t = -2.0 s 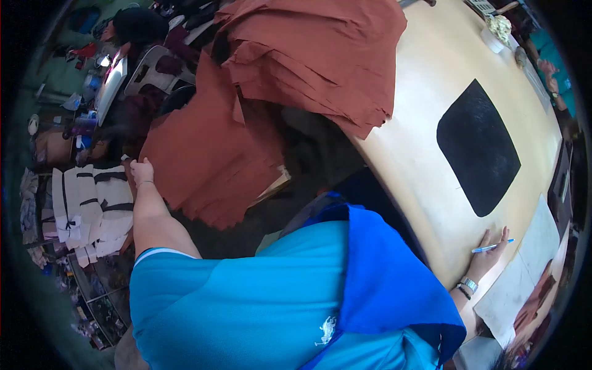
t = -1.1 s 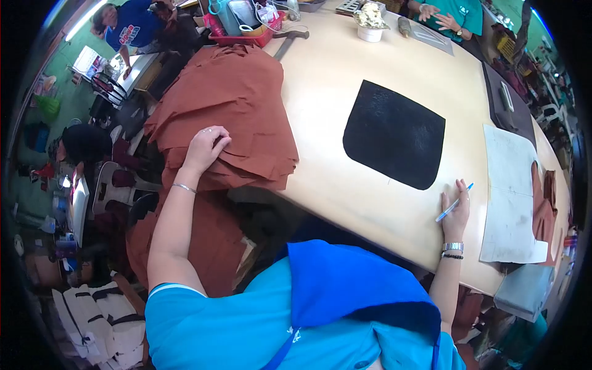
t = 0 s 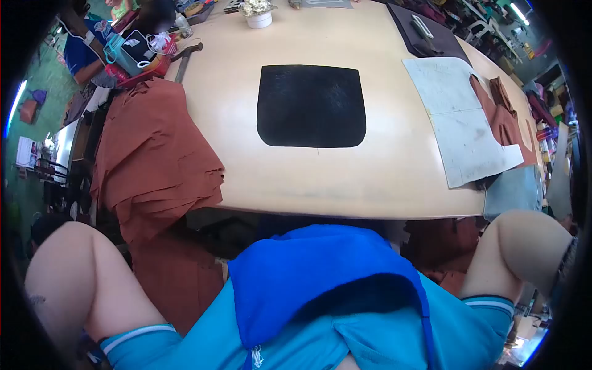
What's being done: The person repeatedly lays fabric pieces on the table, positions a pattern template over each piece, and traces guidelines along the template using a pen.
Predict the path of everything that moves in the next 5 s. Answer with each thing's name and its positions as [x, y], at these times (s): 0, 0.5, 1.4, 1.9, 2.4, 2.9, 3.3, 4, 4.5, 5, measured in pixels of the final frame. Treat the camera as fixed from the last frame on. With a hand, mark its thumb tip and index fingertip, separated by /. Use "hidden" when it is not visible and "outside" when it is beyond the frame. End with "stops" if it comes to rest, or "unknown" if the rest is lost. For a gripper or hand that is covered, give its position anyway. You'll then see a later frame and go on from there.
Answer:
blue ballpoint pen: hidden hidden hidden hidden hidden hidden hidden [378, 170] [361, 142] [376, 163]
rust-brown fabric piece: [155, 148] [155, 148] [155, 148] [155, 148] [155, 148] [155, 148] [143, 146] [295, 116] [298, 114] [311, 111]

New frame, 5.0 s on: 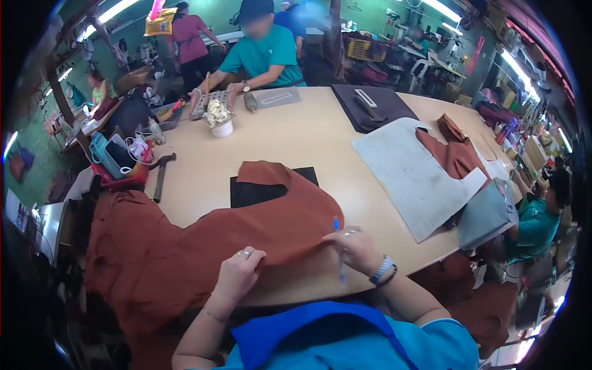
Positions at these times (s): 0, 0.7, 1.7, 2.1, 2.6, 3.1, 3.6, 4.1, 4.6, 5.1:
blue ballpoint pen: [339, 250] [384, 242] [378, 167] [375, 243] [442, 226] [483, 157] [435, 173] [394, 229] [392, 229] [387, 226]
pale gray pattern template: [412, 176] [412, 176] [412, 176] [412, 176] [412, 176] [419, 122] [335, 170] [306, 227] stops
rust-brown fabric piece: [273, 229] [302, 236] [304, 135] [303, 216] [312, 280] stops
left hand: [261, 261]/[261, 257] [209, 258]/[217, 248] [233, 176]/[232, 174] [252, 258]/[253, 255] [257, 285]/[257, 282] [253, 255]/[250, 246] [251, 210]/[266, 208] [238, 240]/[225, 228] [235, 244]/[222, 231] [235, 243]/[221, 232]
right hand: [336, 247]/[330, 237] [380, 230]/[370, 224] [371, 159]/[367, 154] [375, 241]/[368, 236] [438, 217]/[448, 222] [462, 122]/[455, 114] [402, 153]/[390, 146] [374, 225]/[381, 209] [372, 229]/[379, 213] [372, 227]/[379, 213]

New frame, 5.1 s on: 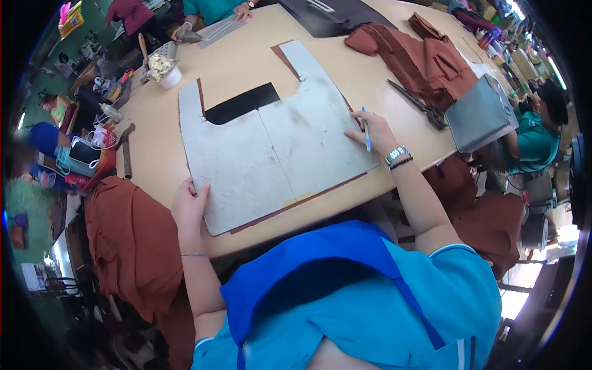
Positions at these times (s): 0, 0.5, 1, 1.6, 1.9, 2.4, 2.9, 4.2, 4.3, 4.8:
blue ballpoint pen: [366, 129] [377, 129] [378, 128] [377, 130] [386, 123] [339, 103] [277, 99] [221, 102] [221, 104] [217, 105]
left hand: [206, 188]/[191, 181] [203, 187]/[190, 179] [206, 189]/[191, 179] [203, 188]/[191, 178] [198, 181]/[187, 173] [253, 130]/[245, 114] [253, 132]/[244, 116] [242, 143]/[221, 128] stops
right hand: [349, 132]/[354, 116] [356, 127]/[360, 113] [360, 124]/[360, 113] [359, 126]/[360, 115] [368, 110]/[367, 108] [321, 94]/[320, 89] [262, 108]/[265, 107] [210, 115]/[212, 114] stops

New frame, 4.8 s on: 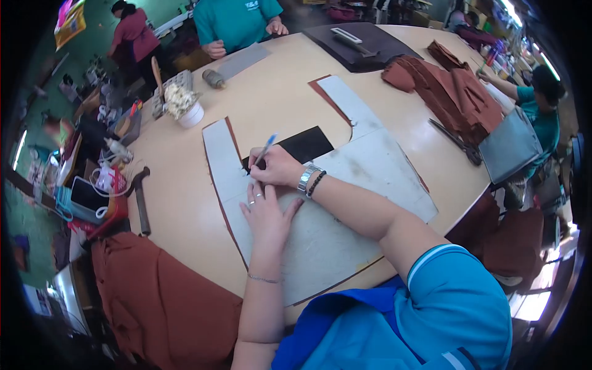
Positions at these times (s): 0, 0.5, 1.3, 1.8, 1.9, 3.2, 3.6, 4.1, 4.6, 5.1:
blue ballpoint pen: [262, 154] [381, 114] [375, 116] [425, 175] [429, 177] [395, 164] [396, 158] [397, 162] [396, 162] [270, 234]
pale gray pattern template: [328, 215] [328, 215] [328, 215] [335, 219] [338, 219] [419, 107] stops
rust-brown fabric piece: [326, 95] [326, 95] [326, 95] [326, 95] [326, 95] [239, 232] outside outside stops
rust-brown fabric piece: [162, 305] [162, 305] [162, 305] [162, 305] [162, 305] [162, 305] [162, 305] [162, 305] [168, 292] [178, 296]
left hand: [299, 200]/[270, 182] [300, 201]/[275, 184] [300, 202]/[275, 184] [307, 215]/[284, 192] [299, 226]/[274, 200] [138, 250]/[134, 243] unknown
right hand: [253, 171]/[255, 167] [365, 118]/[364, 119] [362, 122]/[361, 123] [413, 167]/[414, 161] [417, 173]/[419, 164] [384, 162]/[385, 145] [382, 156]/[381, 141] [383, 161]/[384, 145] [386, 164]/[388, 150] [273, 262]/[256, 227]

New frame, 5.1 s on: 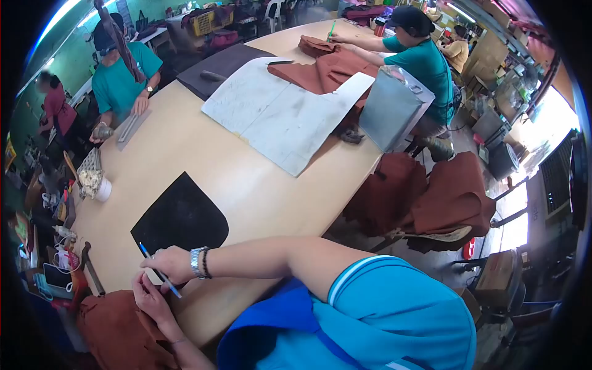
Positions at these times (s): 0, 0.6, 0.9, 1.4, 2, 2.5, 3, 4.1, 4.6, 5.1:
blue ballpoint pen: [159, 270] [139, 247] [214, 139] [260, 172] [224, 217] [356, 204] [179, 54] [309, 187] [324, 131] [319, 33]
pale gray pattern template: [276, 116] [276, 116] [276, 116] [276, 116] [276, 116] [276, 116] [276, 116] [276, 116] [273, 109] [232, 57]
rust-brown fabric piece: [125, 328] [134, 293] [175, 218] [213, 180] [203, 213] [194, 362] [117, 142] [205, 238] stops
left hand: [144, 276]/[144, 274] [161, 324]/[149, 314] [153, 325]/[142, 322] [141, 318]/[126, 313] [183, 251]/[182, 243] outside [50, 166]/[46, 163] [195, 304]/[181, 294] [169, 308]/[153, 300] [230, 308]/[205, 288]
right hand: [167, 290]/[148, 267] [139, 244]/[127, 244] [214, 138]/[199, 125] [254, 177]/[245, 169] [220, 222]/[213, 220] [358, 263]/[344, 247] [169, 43]/[166, 36] [291, 192]/[293, 172] [308, 126]/[318, 126] [278, 19]/[274, 14]

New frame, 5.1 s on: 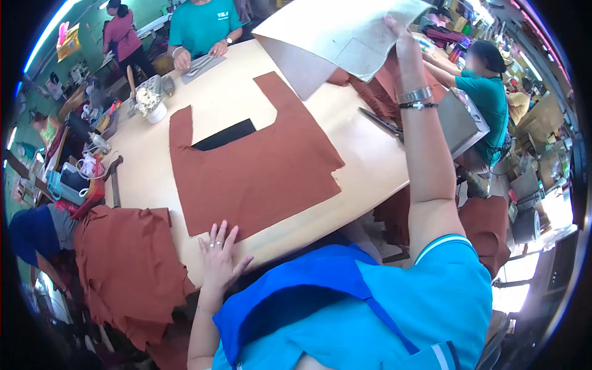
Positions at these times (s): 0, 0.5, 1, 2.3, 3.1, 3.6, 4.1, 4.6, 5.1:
blue ballpoint pen: [416, 40] [337, 50] [342, 140] [341, 139] [343, 139] [345, 137] [316, 122] [265, 124] [256, 131]
pale gray pattern template: [333, 32] [247, 91] [260, 178] stops
left hand: [251, 256]/[234, 229] [173, 175]/[197, 161] [197, 214]/[184, 205] [191, 211]/[180, 202] [192, 210]/[179, 199] [191, 212]/[179, 202] [233, 153]/[226, 138] [236, 154]/[231, 141] [229, 164]/[222, 152]
right hand: [388, 16]/[383, 11] [294, 48]/[279, 58] [322, 147]/[329, 133] [326, 144]/[328, 134] [329, 146]/[331, 138] [328, 145]/[330, 136] [307, 110]/[296, 119] [251, 130]/[253, 130] [244, 136]/[248, 136]

